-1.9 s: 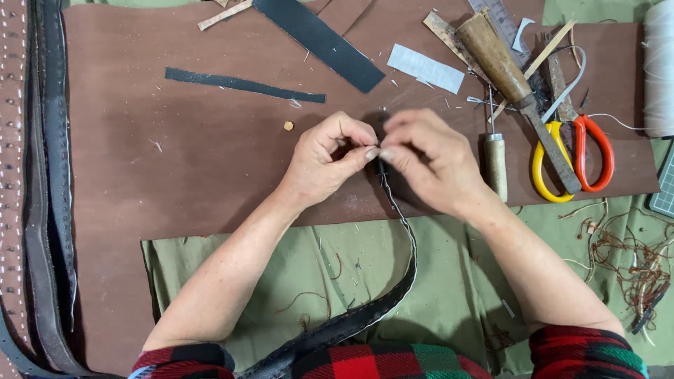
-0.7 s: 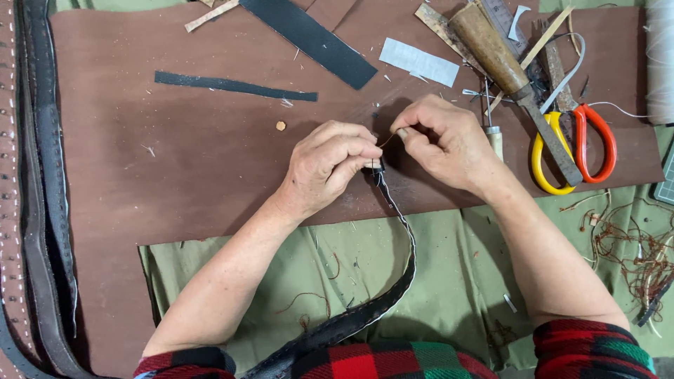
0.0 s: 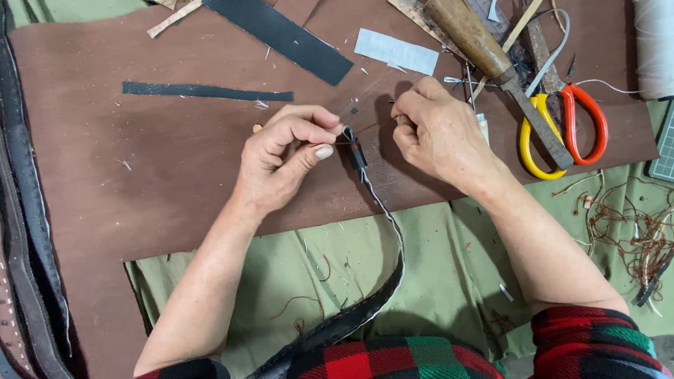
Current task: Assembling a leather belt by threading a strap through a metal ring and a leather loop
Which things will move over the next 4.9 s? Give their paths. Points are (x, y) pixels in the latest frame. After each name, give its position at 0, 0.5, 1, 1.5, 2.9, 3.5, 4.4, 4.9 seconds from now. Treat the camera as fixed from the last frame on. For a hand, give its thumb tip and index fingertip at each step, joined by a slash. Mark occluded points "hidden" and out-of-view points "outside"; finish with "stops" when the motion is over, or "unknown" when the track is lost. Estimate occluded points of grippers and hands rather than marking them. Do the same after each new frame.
black leather belt: (398, 272) (394, 272) (393, 271) (389, 279) (371, 270) (367, 260) (366, 246) (367, 252)
left hand: (331, 147)/(335, 143) (320, 130)/(326, 125) (330, 133)/(335, 139) (343, 150)/(343, 145) (360, 105)/(371, 94) (338, 97)/(350, 85) (366, 143)/(349, 74) (357, 120)/(352, 102)
right hand: (406, 122)/(398, 114) (392, 127)/(384, 125) (372, 130)/(364, 137) (365, 137)/(370, 106) (361, 138)/(363, 138) (366, 150)/(359, 139) (370, 136)/(367, 120) (361, 140)/(360, 129)

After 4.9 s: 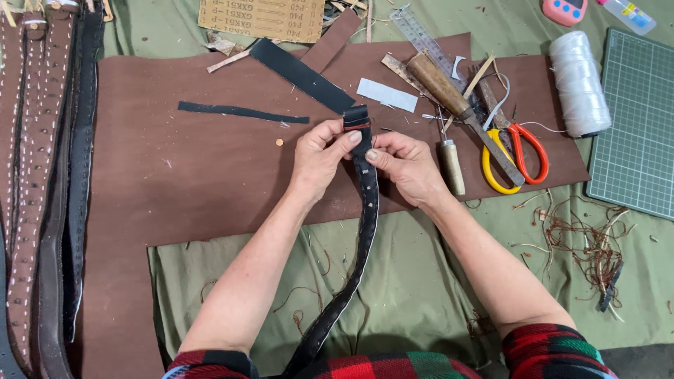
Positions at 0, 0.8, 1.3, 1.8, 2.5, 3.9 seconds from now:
left hand: (360, 133)/(357, 122) (372, 142)/(362, 122) (373, 142)/(361, 130) (372, 141)/(361, 132) (372, 141)/(360, 127) (374, 172)/(366, 152)
right hand: (363, 148)/(363, 142) (380, 136)/(380, 121) (378, 135)/(377, 124) (376, 136)/(377, 126) (376, 139)/(382, 116) (383, 134)/(382, 130)

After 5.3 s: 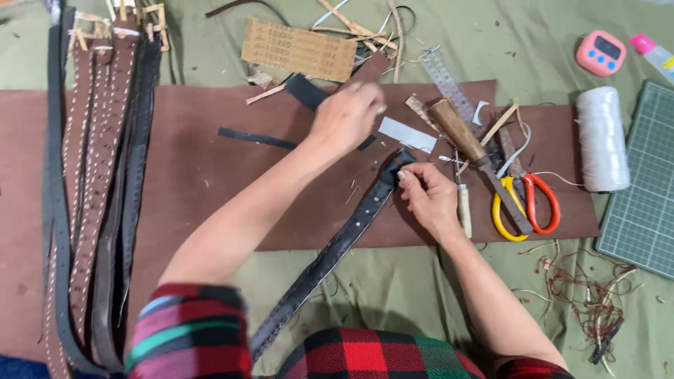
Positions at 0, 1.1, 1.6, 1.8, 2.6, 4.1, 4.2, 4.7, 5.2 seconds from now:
black leather belt: (332, 253) (323, 258) (323, 260) (323, 259) (312, 271) (311, 274) (311, 274) (329, 257) (322, 263)
flat tan strip: (266, 94) (270, 88) (274, 85) (250, 83) (226, 100) (391, 167) (377, 206) (458, 158) (470, 160)
long thin tan strip: hidden hidden hidden (294, 78) (268, 66) (440, 96) stops
left hand: (379, 108)/(373, 107) (255, 96)/(263, 82) (267, 89)/(267, 82) (237, 79)/(240, 79) (207, 114)/(209, 107) (371, 201)/(372, 202) (373, 212)/(374, 210) (392, 176)/(378, 166) (390, 198)/(387, 179)
right hand: (402, 173)/(400, 173) (402, 174)/(400, 173) (402, 174)/(401, 172) (401, 174)/(399, 173) (400, 173)/(399, 173) (398, 183)/(396, 173) (394, 190)/(386, 189) (457, 157)/(458, 149) (465, 165)/(453, 159)

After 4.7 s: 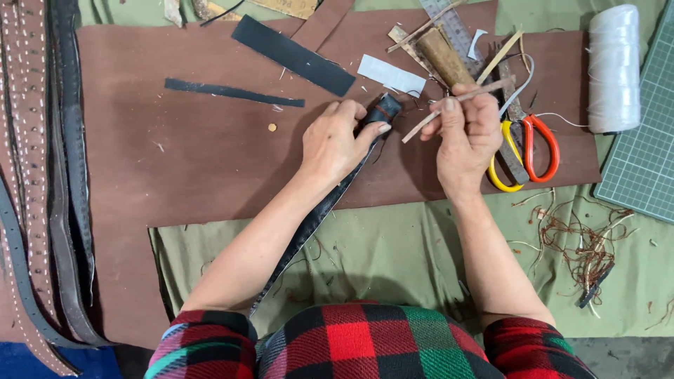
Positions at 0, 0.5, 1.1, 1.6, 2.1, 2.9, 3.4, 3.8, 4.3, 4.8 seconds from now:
black leather belt: (311, 223) (300, 235) (258, 237) (240, 238) (235, 236) (234, 239) (232, 240) (241, 235) (238, 215) (243, 206)
flat tan strip: (455, 100) (471, 102) (411, 161) (387, 170) (373, 176) (379, 174) (383, 174) (386, 165) (381, 142) (383, 144)
left hand: (378, 127)/(362, 115) (375, 154)/(371, 131) (356, 179)/(365, 155) (357, 186)/(355, 162) (357, 185)/(357, 163) (352, 180)/(355, 159) (353, 176)/(359, 158) (353, 171)/(360, 150) (348, 146)/(358, 124) (352, 141)/(363, 124)
right hand: (454, 99)/(456, 89) (464, 109)/(450, 101) (421, 168)/(413, 150) (400, 175)/(386, 160) (389, 167)/(372, 166) (390, 177)/(391, 177) (396, 179)/(396, 178) (398, 170)/(399, 167) (389, 147)/(388, 148) (390, 141)/(390, 145)

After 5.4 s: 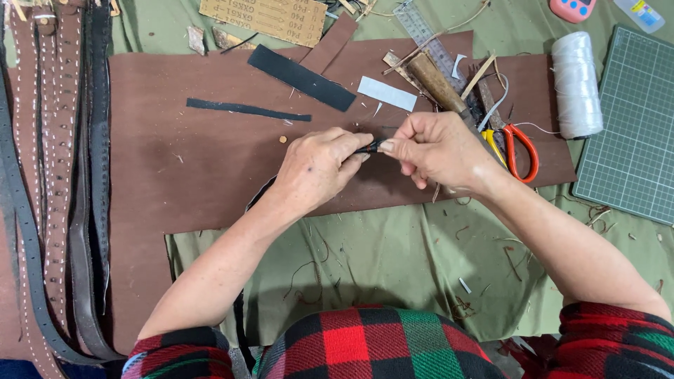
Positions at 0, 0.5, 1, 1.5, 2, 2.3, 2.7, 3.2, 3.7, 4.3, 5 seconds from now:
black leather belt: (256, 198) (252, 204) (253, 205) (253, 208) (249, 214) (255, 206) (292, 215) (296, 231) (304, 235) (305, 245) (306, 258)
flat tan strip: (386, 148) (387, 160) (383, 160) (381, 159) (377, 166) (378, 153) (382, 139) (389, 124) (399, 119) stops
left hand: (359, 156)/(368, 142) (362, 167)/(371, 152) (362, 169)/(370, 157) (369, 171)/(374, 154) (366, 176)/(370, 161) (366, 172)/(370, 156) (360, 169)/(365, 168) (363, 162)/(367, 160) (367, 162)/(371, 159) (363, 162)/(370, 158) (357, 163)/(367, 162)
right hand: (386, 147)/(394, 153) (387, 152)/(394, 162) (385, 162)/(388, 169) (384, 157)/(386, 164) (383, 166)/(382, 172) (388, 150)/(384, 150) (399, 137)/(397, 128) (404, 146)/(402, 134) (399, 145)/(394, 144) (399, 138)/(395, 142) (396, 146)/(394, 147)

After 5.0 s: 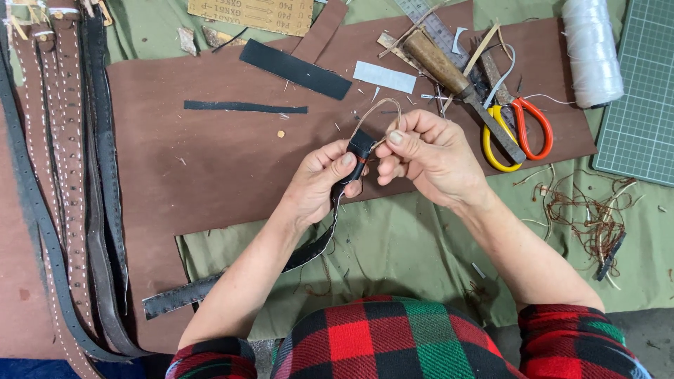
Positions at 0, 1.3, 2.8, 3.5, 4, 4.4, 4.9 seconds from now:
flat tan strip: (393, 101) (395, 110) (398, 119) (398, 120) (399, 125) stops
left hand: (353, 153)/(364, 151) (353, 158)/(367, 138) (357, 161)/(370, 144) (355, 166)/(363, 143) (357, 168)/(364, 144) (359, 175)/(367, 154) (367, 177)/(373, 160)
right hand: (390, 133)/(389, 133) (384, 148)/(391, 144) (389, 149)/(390, 147) (383, 159)/(387, 157) (385, 159)/(388, 160) (382, 168)/(385, 166) (384, 169)/(384, 161)

